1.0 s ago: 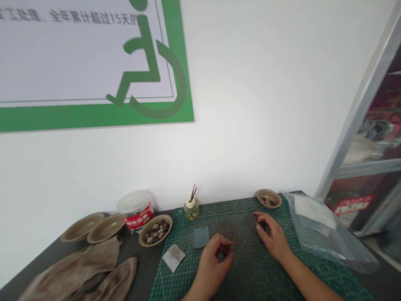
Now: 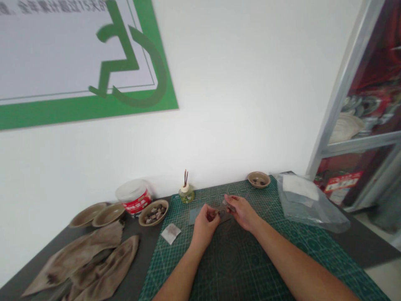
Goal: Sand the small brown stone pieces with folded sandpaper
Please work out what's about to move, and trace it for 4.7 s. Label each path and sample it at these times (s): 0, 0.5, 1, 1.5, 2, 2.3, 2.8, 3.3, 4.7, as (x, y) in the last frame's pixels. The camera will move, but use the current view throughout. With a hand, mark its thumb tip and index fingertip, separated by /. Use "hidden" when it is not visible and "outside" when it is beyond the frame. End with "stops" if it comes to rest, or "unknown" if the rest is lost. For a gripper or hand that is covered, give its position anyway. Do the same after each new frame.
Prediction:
folded dusty sandpaper: (227, 201) (222, 211) (223, 213) (223, 210) (224, 210) (224, 210) (224, 210) (223, 209) (223, 213)
right hand: (227, 198)/(226, 203) (221, 210)/(222, 208) (221, 209)/(221, 212) (222, 208)/(222, 210) (222, 208)/(223, 209) (222, 207)/(223, 208) (225, 204)/(225, 205) (222, 210)/(221, 209) (220, 209)/(220, 216)

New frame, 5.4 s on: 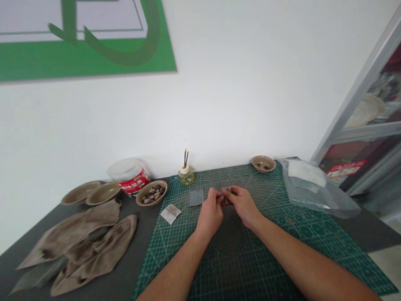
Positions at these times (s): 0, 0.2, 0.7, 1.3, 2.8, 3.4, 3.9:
folded dusty sandpaper: (226, 194) (226, 194) (226, 194) (232, 188) (228, 192) (222, 194) (221, 193)
right hand: (223, 191)/(223, 196) (224, 190)/(223, 196) (223, 192)/(223, 196) (229, 187)/(229, 190) (224, 196)/(223, 193) (225, 201)/(214, 191) (224, 199)/(214, 189)

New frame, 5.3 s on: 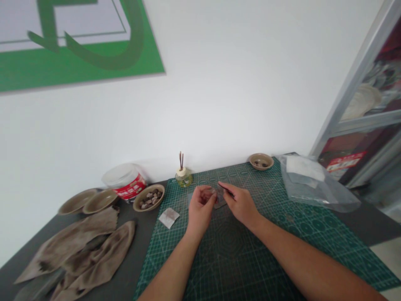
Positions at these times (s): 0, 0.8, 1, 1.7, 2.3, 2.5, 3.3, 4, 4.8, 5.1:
folded dusty sandpaper: (224, 190) (216, 195) (216, 197) (217, 194) (218, 195) (222, 192) (216, 196) (219, 197) (225, 193) (227, 210)
left hand: (217, 195)/(213, 190) (215, 197)/(213, 201) (216, 196)/(213, 200) (218, 199)/(213, 201) (219, 199)/(212, 204) (217, 197)/(212, 200) (216, 199)/(212, 204) (215, 199)/(212, 203) (216, 196)/(212, 189) (218, 197)/(214, 192)
right hand: (226, 194)/(219, 183) (221, 202)/(210, 191) (221, 202)/(211, 190) (224, 199)/(213, 186) (223, 199)/(213, 187) (226, 196)/(217, 186) (221, 203)/(209, 192) (223, 198)/(213, 189) (226, 194)/(225, 190) (222, 197)/(222, 191)

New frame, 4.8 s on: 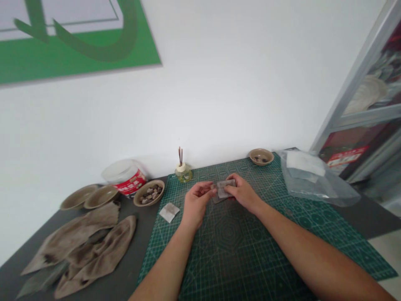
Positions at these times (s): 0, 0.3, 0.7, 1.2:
small brown stone piece: (213, 187) (215, 188) (221, 191) (225, 186)
folded dusty sandpaper: (225, 188) (227, 205) stops
left hand: (216, 191)/(212, 184) (218, 192)/(214, 187) (224, 198)/(220, 190) (225, 212)/(226, 202)

